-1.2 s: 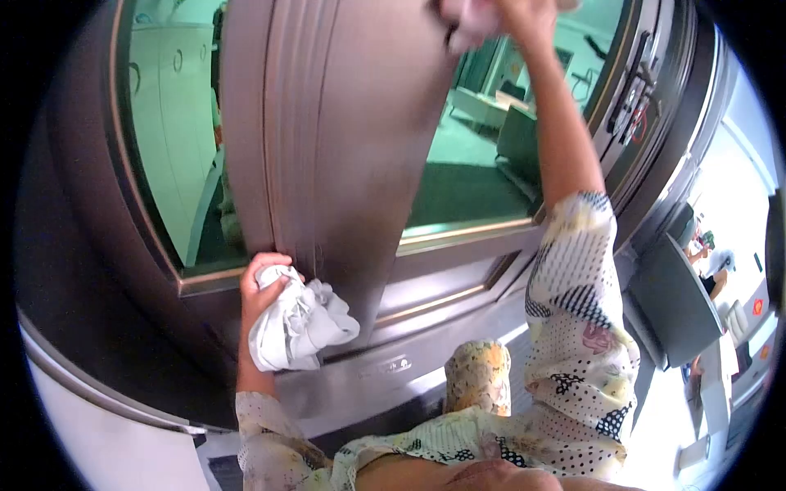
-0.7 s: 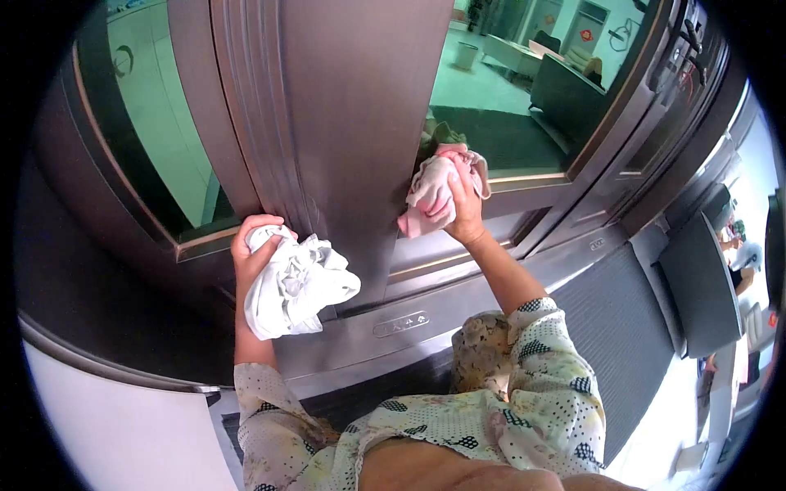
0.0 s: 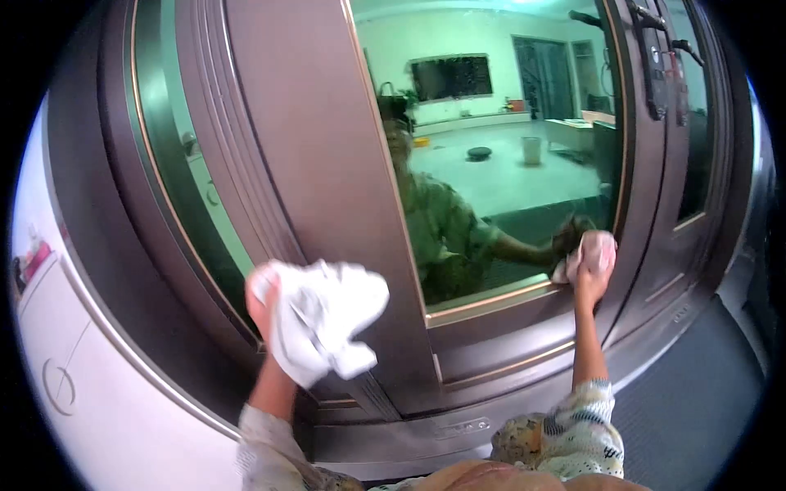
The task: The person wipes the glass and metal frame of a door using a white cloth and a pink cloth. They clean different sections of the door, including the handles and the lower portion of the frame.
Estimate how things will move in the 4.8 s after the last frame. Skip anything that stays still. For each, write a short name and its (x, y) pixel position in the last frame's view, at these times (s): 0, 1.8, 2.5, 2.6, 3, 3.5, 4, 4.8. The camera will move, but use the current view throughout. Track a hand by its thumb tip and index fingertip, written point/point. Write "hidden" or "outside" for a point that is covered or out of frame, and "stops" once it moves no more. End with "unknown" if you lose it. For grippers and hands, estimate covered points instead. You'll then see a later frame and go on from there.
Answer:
white cloth: (325, 317) (482, 115) (484, 307) (469, 323) (515, 302) (570, 281) (447, 87) (381, 182)
pink cloth: (589, 257) (582, 278) (589, 280) (585, 300) (554, 342) (572, 349) stops
left hand: (282, 281)/(279, 270) (471, 133)/(471, 116) (464, 327)/(476, 308) (449, 340)/(465, 319) (507, 315)/(518, 308) (566, 293)/(570, 283) (437, 94)/(440, 60) (357, 212)/(346, 171)
right hand: (587, 253)/(612, 241) (597, 273)/(593, 258) (585, 280)/(596, 266) (589, 296)/(586, 276) (568, 330)/(556, 317) (596, 339)/(584, 332) (564, 347)/(555, 341) (565, 354)/(556, 344)

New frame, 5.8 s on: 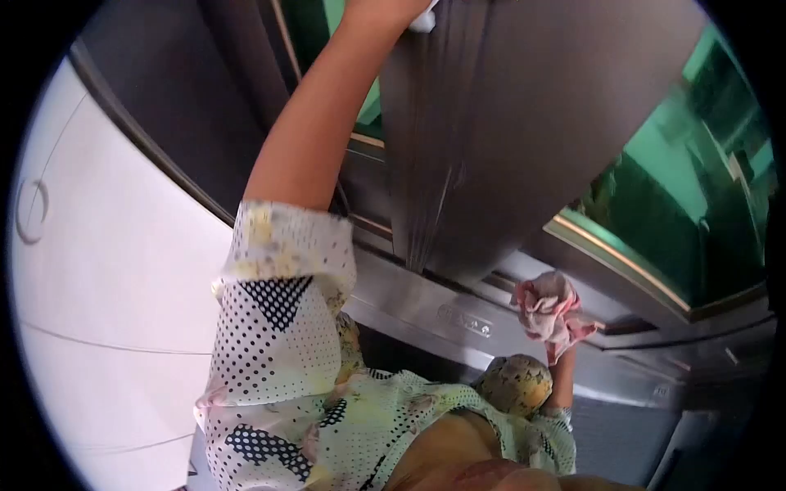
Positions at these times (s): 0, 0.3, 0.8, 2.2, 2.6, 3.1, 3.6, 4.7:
white cloth: (424, 17) (433, 192) (534, 197) (393, 232) (379, 220) stops
pink cloth: (550, 313) (553, 312) (554, 312) (493, 187) (462, 263) (467, 236) (460, 230) (438, 255)
left hand: outside (424, 201)/(417, 164) (506, 214)/(519, 208) (398, 219)/(407, 219) (378, 208)/(392, 202) (376, 200)/(387, 193) (376, 199)/(390, 192) (380, 204)/(394, 200)
right hand: (541, 340)/(550, 317) (539, 317)/(548, 291) (536, 326)/(542, 292) (492, 196)/(505, 167) (462, 269)/(468, 251) (467, 243)/(489, 227) (464, 238)/(484, 219) (445, 262)/(455, 241)

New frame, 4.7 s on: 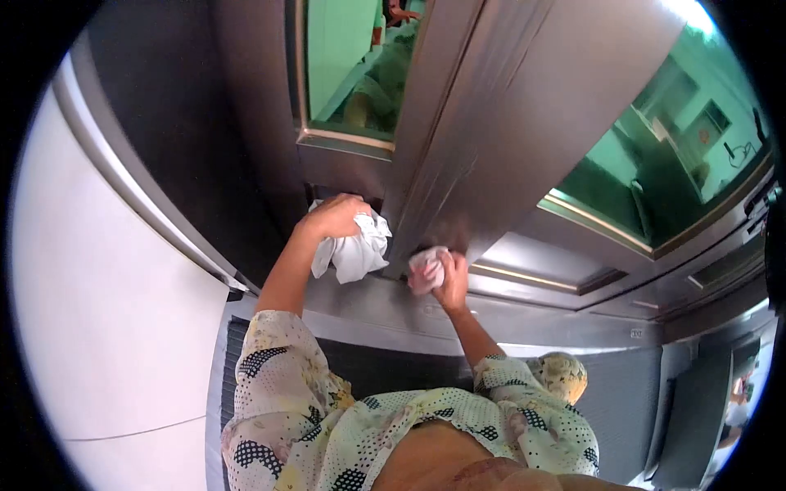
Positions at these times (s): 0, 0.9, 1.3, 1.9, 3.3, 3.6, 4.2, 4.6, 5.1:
white cloth: (354, 248) (355, 250) (342, 252) (301, 274) (357, 369) (357, 357) (342, 358) (325, 328) (413, 395)
pink cloth: (426, 270) (419, 216) (317, 158) (362, 233) (398, 282) (468, 220) (375, 246) (374, 286) (365, 275)
left hand: (353, 229)/(369, 220) (358, 233)/(370, 223) (340, 239)/(348, 223) (297, 262)/(302, 250) (347, 365)/(355, 354) (348, 355)/(353, 342) (330, 350)/(327, 340) (324, 324)/(323, 306) (410, 384)/(419, 363)
right hand: (434, 275)/(444, 251) (423, 213)/(438, 178) (328, 164)/(311, 124) (355, 250)/(342, 239) (401, 293)/(392, 279) (456, 236)/(461, 218) (390, 263)/(382, 240) (379, 277)/(377, 260) (381, 275)/(373, 255)

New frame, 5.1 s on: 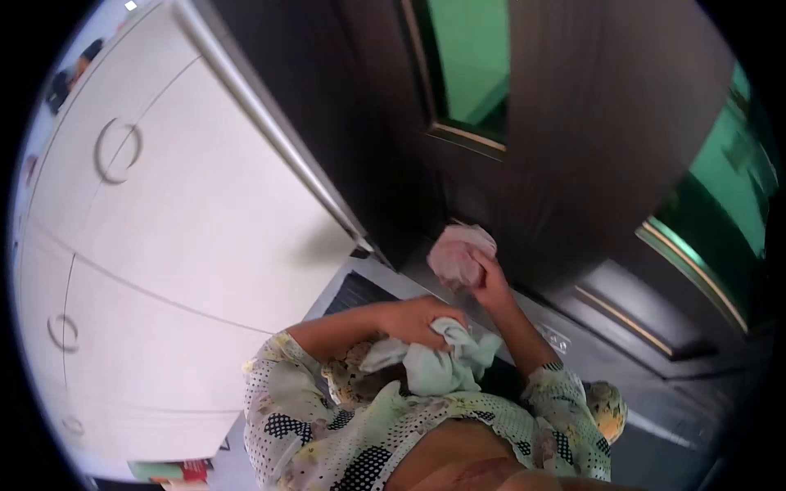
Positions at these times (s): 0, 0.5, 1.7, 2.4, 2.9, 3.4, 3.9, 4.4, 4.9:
white cloth: (442, 358) (395, 342) (372, 335) (370, 282) (175, 53) (276, 85) (397, 279) (400, 225) (424, 178)
pink cloth: (459, 255) (291, 81) (297, 156) (483, 311) (552, 334) (550, 335) (548, 336) (547, 324) (542, 315)
left hand: (444, 347)/(462, 334) (411, 332)/(429, 318) (385, 331)/(397, 323) (373, 271)/(381, 251) (111, 52)/(97, 67) (248, 40)/(208, 39) (379, 267)/(372, 268) (391, 222)/(387, 204) (406, 178)/(409, 158)
right hand: (472, 258)/(472, 240) (297, 90)/(306, 34) (306, 175)/(289, 162) (455, 314)/(448, 296) (558, 353)/(547, 323) (560, 357)/(551, 317) (553, 360)/(549, 321) (555, 345)/(546, 307) (552, 339)/(542, 300)

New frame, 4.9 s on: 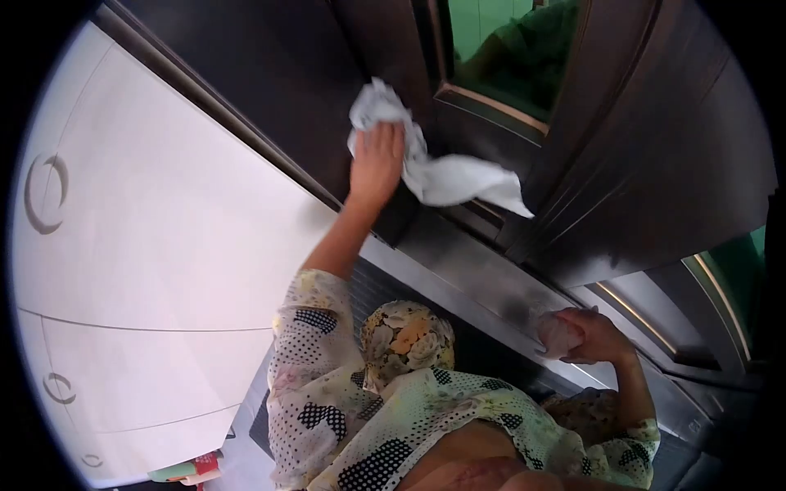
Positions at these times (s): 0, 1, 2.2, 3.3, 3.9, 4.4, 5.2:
white cloth: (418, 153) (324, 126) (434, 201) (495, 238) (505, 164) (568, 194) (508, 233)
pink cloth: (558, 334) (547, 336) (577, 365) (588, 393) (586, 385) (580, 382) (573, 374)
left hand: (394, 152)/(397, 126) (317, 160)/(327, 130) (417, 172)/(434, 161) (501, 202)/(485, 181) (534, 140)/(503, 102) (605, 192)/(587, 157) (512, 212)/(492, 188)
right hand: (565, 362)/(560, 316) (559, 357)/(549, 318) (587, 389)/(581, 344) (586, 420)/(592, 374) (585, 412)/(589, 368) (581, 408)/(587, 361) (577, 397)/(577, 355)

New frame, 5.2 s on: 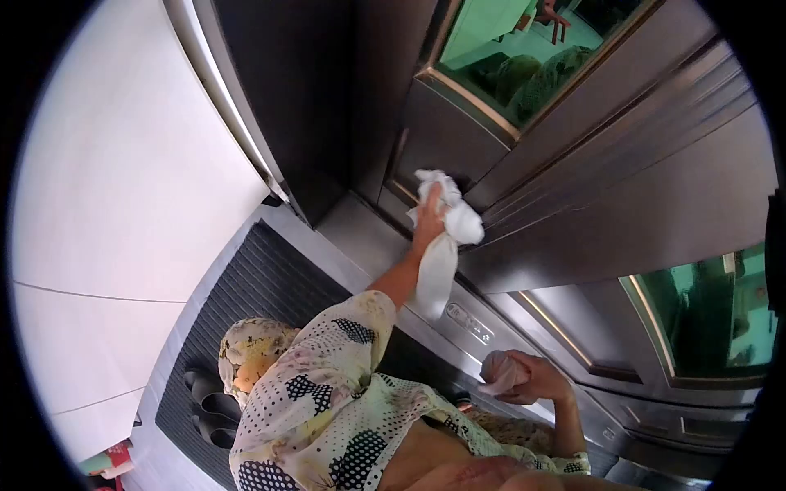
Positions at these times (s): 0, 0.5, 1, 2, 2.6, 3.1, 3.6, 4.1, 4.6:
white cloth: (446, 231) (433, 185) (390, 179) (415, 242) (357, 204) (454, 196) (625, 239) (474, 257) (476, 254)
pink cloth: (502, 372) (502, 375) (497, 366) (505, 401) (512, 379) (514, 377) (510, 375) (512, 384) (514, 377)
left hand: (453, 211)/(438, 185) (424, 163)/(421, 147) (390, 171)/(368, 158) (403, 236)/(409, 222) (357, 203)/(366, 195) (450, 179)/(453, 170) (633, 234)/(656, 245) (475, 268)/(484, 249) (473, 254)/(470, 246)
right hand: (506, 394)/(506, 354) (506, 398)/(508, 358) (500, 393)/(502, 348) (504, 425)/(513, 383) (517, 400)/(518, 361) (521, 397)/(518, 360) (519, 392)/(513, 355) (518, 402)/(515, 365) (521, 395)/(519, 359)

